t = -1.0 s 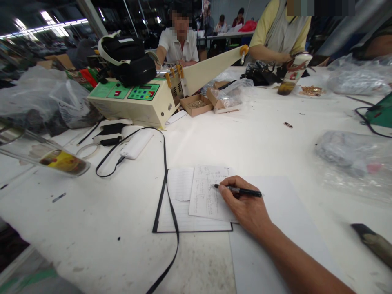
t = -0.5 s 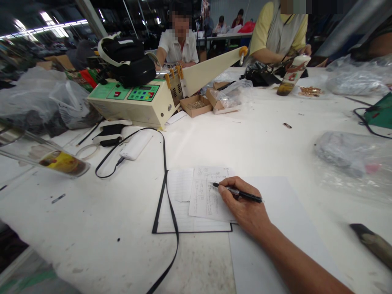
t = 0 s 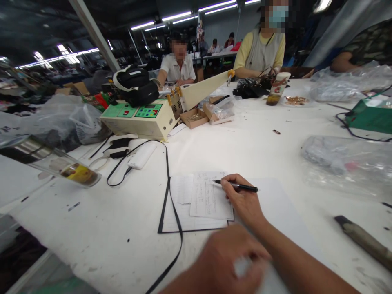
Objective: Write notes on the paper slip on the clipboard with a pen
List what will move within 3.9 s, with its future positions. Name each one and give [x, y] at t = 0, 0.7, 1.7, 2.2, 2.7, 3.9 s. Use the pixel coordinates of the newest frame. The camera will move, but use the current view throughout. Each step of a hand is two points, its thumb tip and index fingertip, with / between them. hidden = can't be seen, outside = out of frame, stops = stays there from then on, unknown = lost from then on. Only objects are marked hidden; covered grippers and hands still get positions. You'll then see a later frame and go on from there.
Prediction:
black pen: [236, 185] [228, 189] [230, 189] [230, 189] [230, 189] hidden
left hand: [249, 246]/[253, 239] [207, 198]/[207, 185] stops
right hand: [223, 180]/[223, 185] [215, 185]/[217, 189] [215, 186]/[218, 192] stops

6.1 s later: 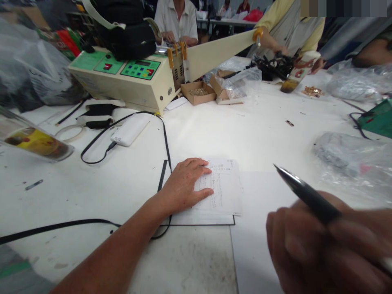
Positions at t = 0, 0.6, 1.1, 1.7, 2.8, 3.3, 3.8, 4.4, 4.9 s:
black pen: [328, 214] [251, 190] [245, 188] [244, 187] stops
right hand: [313, 244]/[293, 214] [232, 179]/[227, 178] [226, 179]/[226, 185] [225, 179]/[225, 187] stops

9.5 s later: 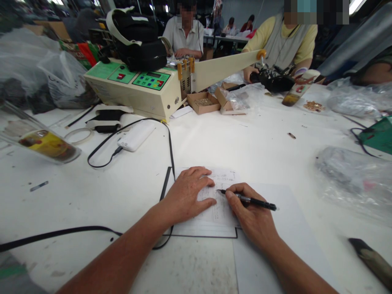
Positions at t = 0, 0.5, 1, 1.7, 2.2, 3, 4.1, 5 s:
right hand: [228, 191]/[228, 198] [228, 191]/[228, 198] [228, 191]/[228, 198] [227, 195]/[227, 202] [228, 194]/[230, 203] [228, 194]/[229, 203] [229, 196]/[231, 207] [229, 196]/[231, 207]

